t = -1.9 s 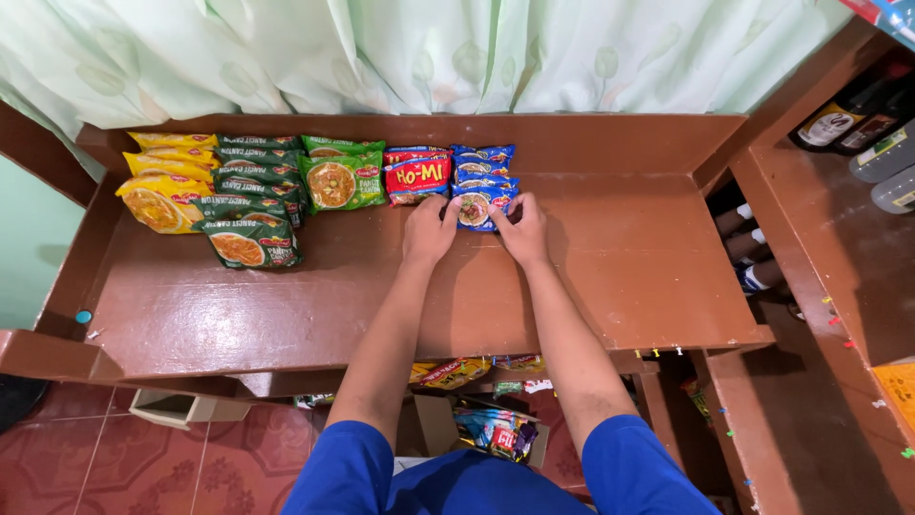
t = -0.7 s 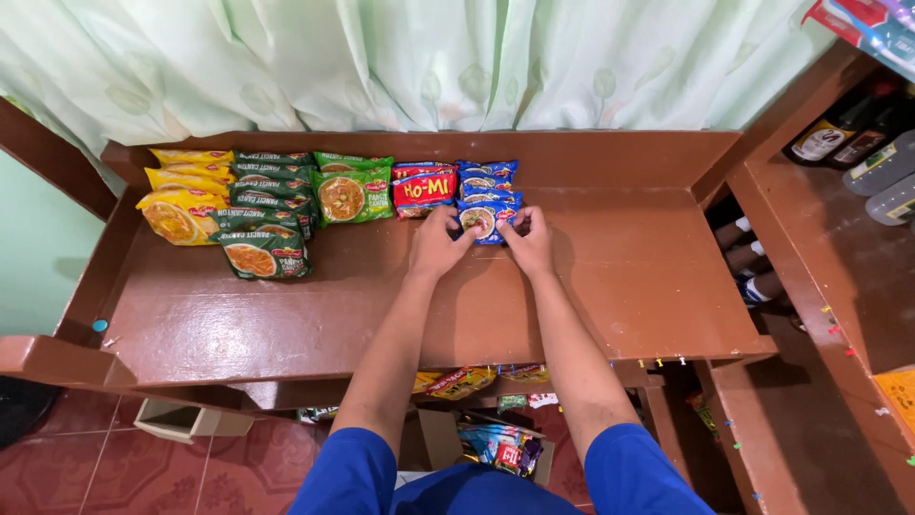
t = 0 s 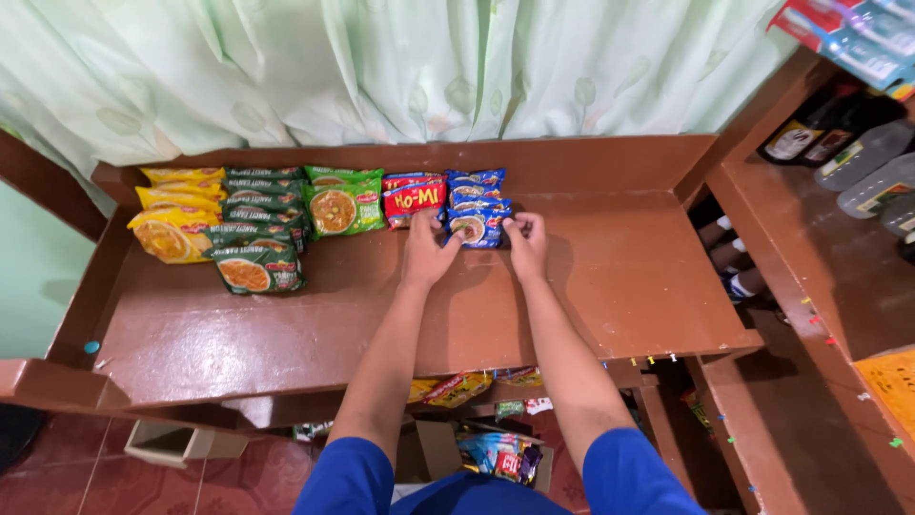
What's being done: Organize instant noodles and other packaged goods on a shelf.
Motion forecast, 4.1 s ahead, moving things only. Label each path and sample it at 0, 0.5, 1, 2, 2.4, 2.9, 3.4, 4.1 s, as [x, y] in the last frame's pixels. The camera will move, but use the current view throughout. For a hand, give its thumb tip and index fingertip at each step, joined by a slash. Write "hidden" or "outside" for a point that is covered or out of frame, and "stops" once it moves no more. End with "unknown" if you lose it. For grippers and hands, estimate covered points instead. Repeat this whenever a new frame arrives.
left hand: [462, 234]/[435, 212] [455, 233]/[440, 218] [426, 286]/[427, 264] outside outside outside outside outside
right hand: [507, 222]/[516, 219] [497, 266]/[496, 264] [478, 256]/[478, 248] outside outside outside unknown

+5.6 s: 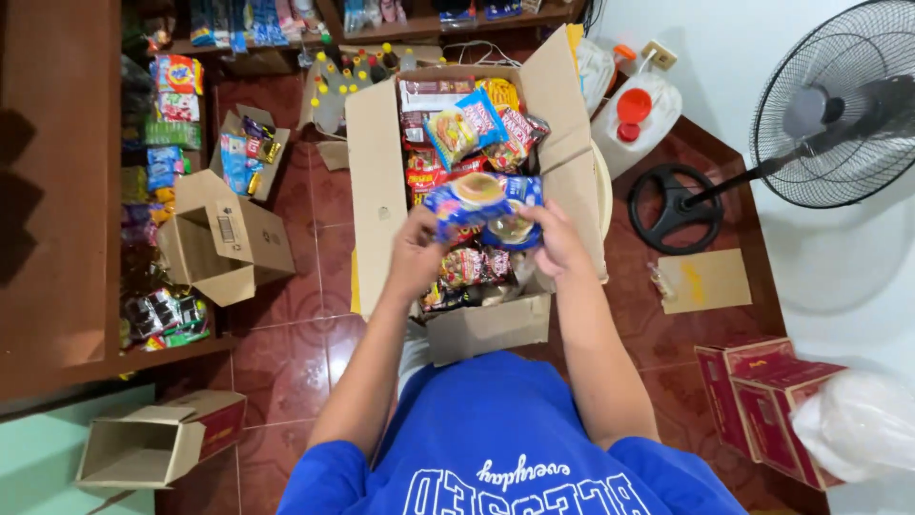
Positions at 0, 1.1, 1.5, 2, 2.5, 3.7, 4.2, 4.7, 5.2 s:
bunch of blue noodle packets: [486, 209] [459, 243] [386, 267] [222, 297] [161, 309] [32, 121] outside outside outside
left hand: [454, 233]/[444, 237] [433, 250]/[430, 229] [351, 275]/[351, 264] [144, 317]/[170, 297] [59, 332]/[102, 309] outside outside outside outside
right hand: [524, 208]/[520, 197] [490, 242]/[499, 198] [376, 273]/[378, 238] [186, 279]/[190, 275] [113, 288]/[120, 288] outside outside outside outside

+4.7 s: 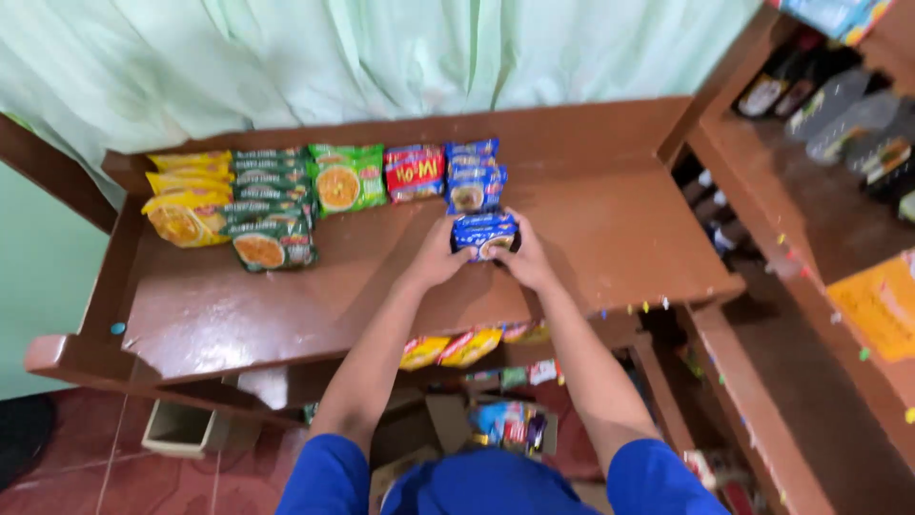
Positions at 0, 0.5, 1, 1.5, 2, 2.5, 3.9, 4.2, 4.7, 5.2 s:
bunch of blue noodle packets: [485, 237] [482, 223] [482, 221] [481, 233] [486, 238] [476, 237] [468, 223] [476, 221] [478, 222] [471, 228]
left hand: [473, 251]/[462, 218] [471, 240]/[455, 205] [470, 235]/[450, 211] [469, 246]/[458, 238] [473, 237]/[461, 234] [485, 254]/[471, 231] [467, 231]/[452, 216] [463, 232]/[447, 225] [465, 229]/[450, 216] [446, 202]/[442, 205]
right hand: [489, 250]/[505, 210] [492, 231]/[508, 202] [495, 230]/[503, 211] [499, 235]/[513, 228] [491, 245]/[496, 230] [490, 254]/[493, 240] [487, 236]/[502, 226] [498, 231]/[511, 222] [494, 226]/[504, 214] [562, 253]/[561, 248]

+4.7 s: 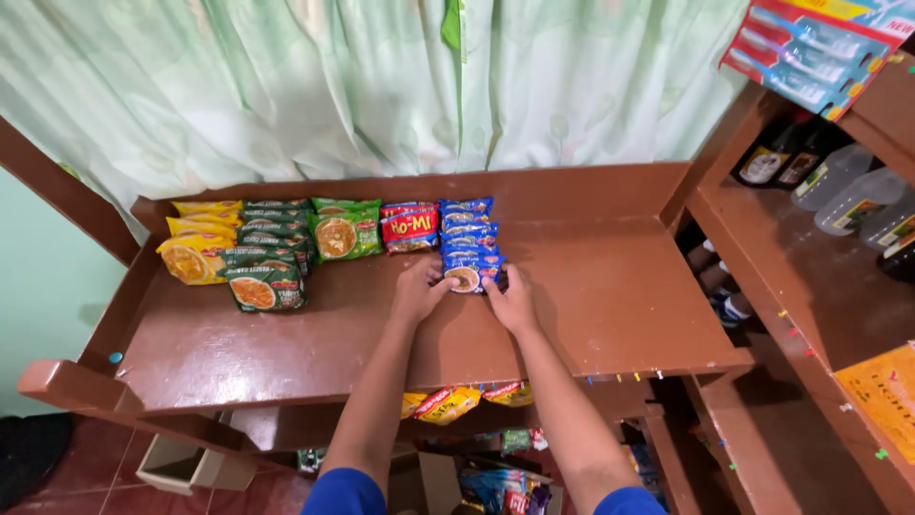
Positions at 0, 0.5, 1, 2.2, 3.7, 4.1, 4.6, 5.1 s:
orange lighter box: [882, 399] [882, 399] [882, 399] [882, 399] [882, 399] outside [904, 380] [710, 352]
left hand: [456, 280]/[442, 266] [434, 254]/[430, 257] [580, 331]/[588, 325] [530, 297]/[533, 292] [824, 459]/[829, 446] [801, 432]/[803, 421] [786, 416]/[784, 392] [719, 390]/[699, 304]
right hand: [484, 278]/[496, 267] [552, 309]/[551, 304] [666, 367]/[670, 363] [526, 217]/[533, 214] outside outside [904, 408]/outside [739, 397]/[782, 335]

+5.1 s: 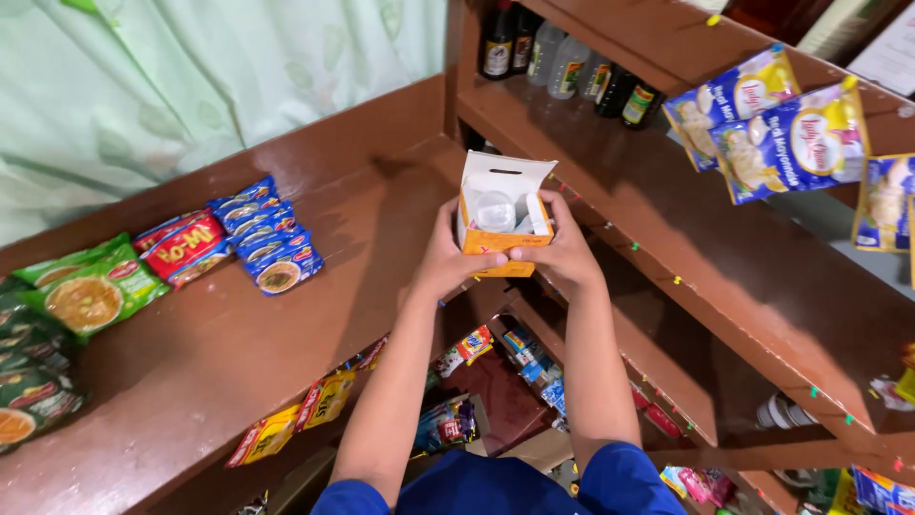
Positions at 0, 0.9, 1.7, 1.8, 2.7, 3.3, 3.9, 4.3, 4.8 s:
orange lighter box: [503, 232] [473, 247] [305, 260] [284, 270] outside outside hidden hidden hidden
left hand: [501, 258]/[467, 195] [471, 270]/[439, 212] [229, 300]/[213, 275] [189, 315]/[181, 289] outside unknown
right hand: [512, 256]/[527, 193] [505, 227]/[513, 183] [346, 247]/[308, 239] [319, 262]/[281, 251] outside unknown

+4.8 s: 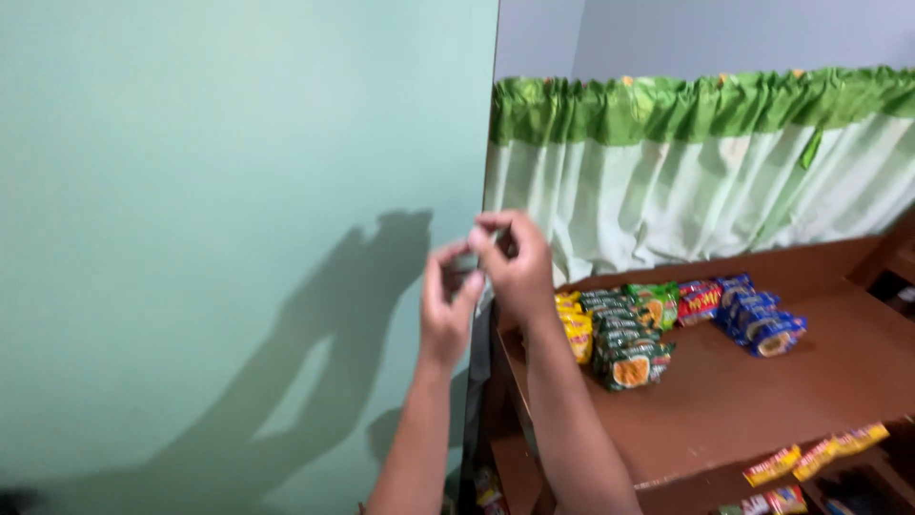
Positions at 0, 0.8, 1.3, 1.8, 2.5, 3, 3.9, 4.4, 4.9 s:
left hand: [477, 279]/[468, 249] [706, 465]/[710, 441] outside outside unknown
right hand: [475, 238]/[481, 226] [726, 466]/[724, 443] outside outside unknown

